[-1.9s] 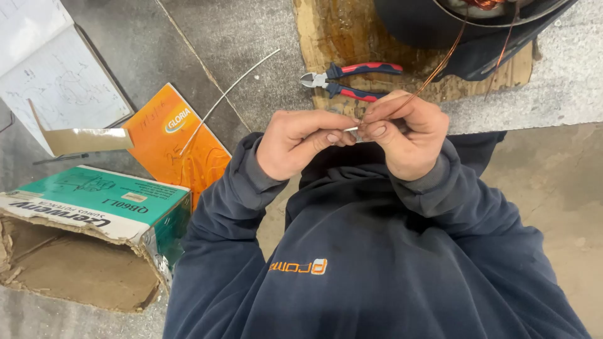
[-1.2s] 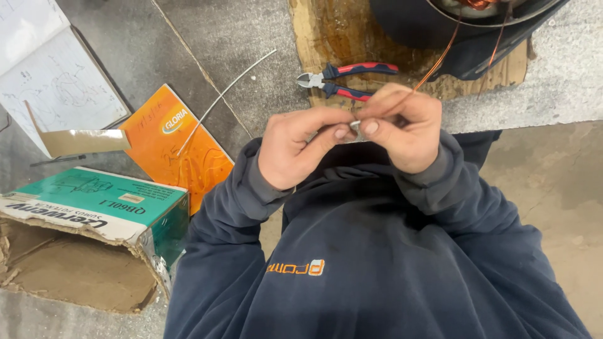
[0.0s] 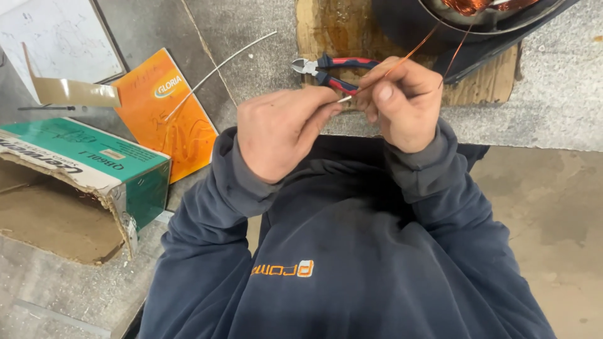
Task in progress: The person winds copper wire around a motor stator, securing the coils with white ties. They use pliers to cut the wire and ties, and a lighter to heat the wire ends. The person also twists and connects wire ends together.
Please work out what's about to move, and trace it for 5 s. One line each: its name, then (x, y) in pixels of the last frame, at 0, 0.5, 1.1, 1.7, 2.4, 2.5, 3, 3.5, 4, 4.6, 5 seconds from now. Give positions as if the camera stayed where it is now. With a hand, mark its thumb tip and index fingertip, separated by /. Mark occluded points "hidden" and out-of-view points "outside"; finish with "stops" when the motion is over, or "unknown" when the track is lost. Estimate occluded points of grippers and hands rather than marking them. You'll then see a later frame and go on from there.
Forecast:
short white insulating sleeve: (344, 99) hidden hidden (352, 114) (375, 98) (376, 97) (391, 78) (408, 43) (411, 56) (418, 67) (425, 69)
double-strand copper wire lead: (407, 57) (405, 56) (408, 52) (409, 65) (357, 117) (358, 115) (357, 123) (359, 88) (372, 104) (393, 83) (410, 99)
left hand: (339, 108)/(334, 97) (354, 103)/(349, 94) (360, 95)/(355, 93) (329, 131)/(319, 114) (336, 145)/(331, 145) (335, 142)/(331, 142) (348, 148)/(325, 152) (325, 127)/(313, 134) (345, 143)/(326, 151) (393, 109)/(368, 94) (397, 108)/(391, 108)
right hand: (383, 85)/(372, 83) (367, 86)/(370, 93) (381, 72)/(377, 82) (384, 92)/(370, 96) (409, 72)/(386, 85) (407, 76)/(380, 87) (383, 92)/(363, 119) (364, 122)/(372, 110) (410, 52)/(420, 43) (424, 61)/(429, 54) (428, 62)/(435, 56)

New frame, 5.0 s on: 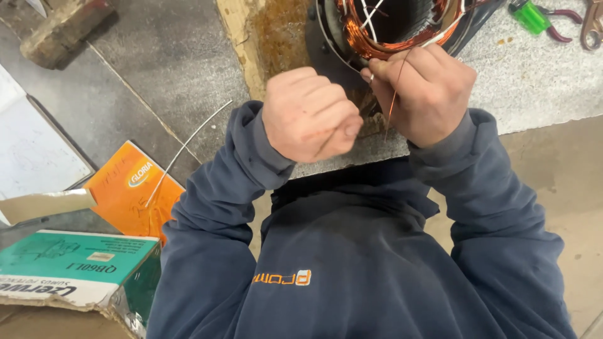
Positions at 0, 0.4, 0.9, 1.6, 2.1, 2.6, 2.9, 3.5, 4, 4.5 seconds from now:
short white insulating sleeve: (370, 77) (365, 73) hidden hidden hidden (380, 74) (381, 79) (390, 70) hidden hidden
double-strand copper wire lead: (363, 105) (346, 88) (326, 17) (364, 44) (329, 153) (373, 103) (348, 173) (363, 173) (348, 28) (335, 12)
left hand: (352, 116)/(347, 117) (338, 82)/(334, 93) outside/(320, 11) (350, 25)/(348, 30) (389, 96)/(371, 95) (380, 121)/(350, 113) (386, 135)/(363, 129) (394, 133)/(373, 129) (338, 3)/(334, 27) outside/(324, 14)
right hand: (373, 71)/(375, 65) (371, 73)/(375, 63) (377, 61)/(373, 46) (393, 68)/(392, 51) (392, 76)/(388, 63) (395, 86)/(391, 75) (388, 92)/(386, 82) (389, 80)/(395, 69) (381, 57)/(386, 44) (378, 61)/(377, 48)

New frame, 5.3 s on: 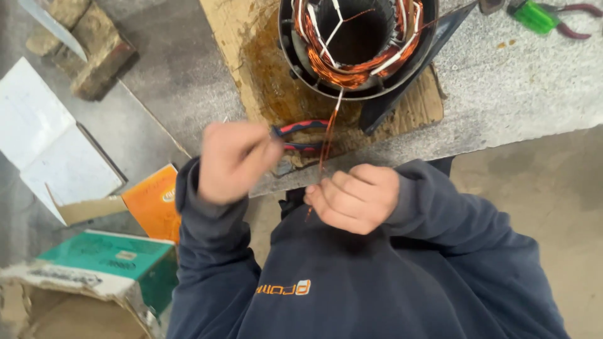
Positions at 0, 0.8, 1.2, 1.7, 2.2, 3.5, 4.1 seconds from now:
short white insulating sleeve: (339, 100) (339, 100) (339, 100) (351, 111) (341, 92) hidden (313, 99)
double-strand copper wire lead: (326, 146) (321, 160) (315, 168) (315, 141) (316, 112) (307, 87) (303, 194)
single thin copper wire lead: hidden hidden (397, 157) hidden hidden hidden (383, 148)
left hand: (278, 148)/(264, 154) (276, 203)/(279, 220) (274, 161)/(280, 171) (347, 130)/(331, 135) (320, 95)/(320, 88) (304, 73)/(311, 68) (300, 195)/(298, 193)
right hand: (311, 180)/(316, 184) (380, 117)/(380, 98) (401, 161)/(402, 158) (454, 186)/(458, 195) (373, 113)/(376, 103) (368, 107)/(375, 102) (392, 149)/(393, 151)

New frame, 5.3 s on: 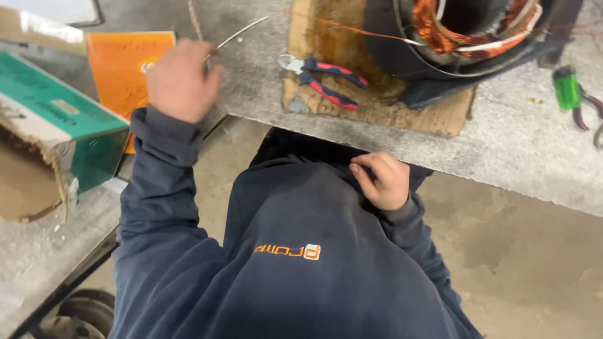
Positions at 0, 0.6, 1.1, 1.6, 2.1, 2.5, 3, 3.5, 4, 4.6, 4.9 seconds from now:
long white insulating sleeving: (231, 38) (222, 47) outside outside outside outside outside outside outside outside outside
left hand: (227, 71)/(221, 56) (193, 73)/(191, 59) outside outside (409, 23)/outside outside outside (385, 1)/outside (386, 1)/outside (388, 2)/outside (271, 7)/(266, 1)
right hand: (354, 164)/(357, 160) (363, 160)/(370, 152) (498, 16)/outside (485, 49)/(483, 28) (469, 38)/(466, 17) (462, 9)/outside (462, 17)/outside (457, 37)/(457, 22) (453, 37)/(454, 26) (448, 21)/outside (355, 102)/(357, 90)

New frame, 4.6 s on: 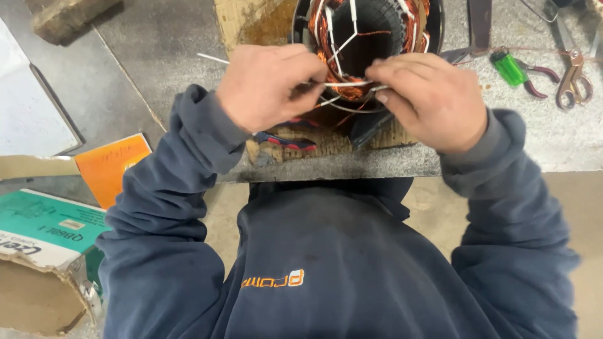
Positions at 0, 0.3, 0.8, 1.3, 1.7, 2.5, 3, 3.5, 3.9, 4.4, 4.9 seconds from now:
long white insulating sleeving: (330, 85) (192, 120) (175, 144) (163, 145) (165, 149) (121, 116) (142, 129) stops
medium white sleeving piece: hidden hidden hidden hidden hidden hidden (311, 190) (491, 175) outside outside outside
red and blue cutting pliers: (283, 138) (283, 138) (263, 115) (249, 156) (239, 150) (240, 138) (282, 123) stops
single thin copper wire lead: (352, 113) hidden hidden hidden hidden hidden hidden hidden outside (602, 27) (596, 33)
left hand: (317, 88)/(315, 80) (213, 119)/(207, 115) (225, 139)/(225, 133) (220, 141)/(217, 139) (224, 145)/(221, 142) (179, 135)/(175, 134) (298, 193)/(297, 185) (403, 130)/(424, 112) (516, 42)/(552, 19) (517, 38)/(560, 15) (519, 40)/(557, 24)
right hand: (377, 90)/(372, 72) (321, 167)/(318, 160) (282, 139)/(283, 96) (269, 173)/(255, 142) (264, 162)/(246, 125) (270, 151)/(257, 120) (298, 202)/(296, 179) (475, 170)/(479, 167) outside outside outside

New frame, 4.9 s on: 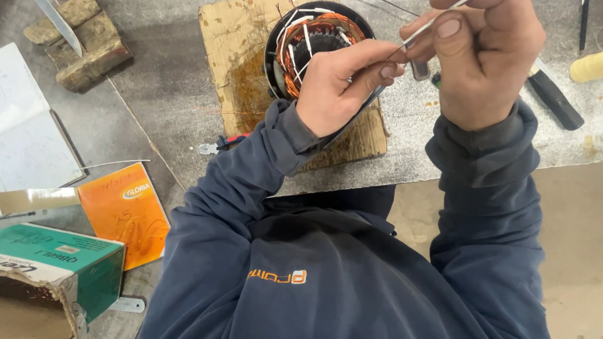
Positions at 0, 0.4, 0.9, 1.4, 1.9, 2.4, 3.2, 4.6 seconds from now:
medium white sleeving piece: (432, 23) (429, 27) (437, 27) (451, 48) (384, 86) (343, 94) hidden hidden
single thin copper wire lead: (393, 54) (394, 54) (399, 58) (390, 75) hidden hidden (359, 68) (361, 74)
left hand: (384, 67)/(401, 53) (384, 69)/(399, 59) (388, 75)/(400, 62) (376, 96)/(385, 77) (361, 101)/(367, 80) (346, 102)/(358, 56) (358, 89)/(360, 82) (343, 106)/(350, 98)
right hand: (453, 20)/(447, 11) (451, 21)/(447, 15) (455, 27)/(453, 16) (434, 54)/(435, 47) (370, 87)/(370, 82) (356, 95)/(355, 87) (375, 44)/(368, 54) (422, 35)/(416, 95)

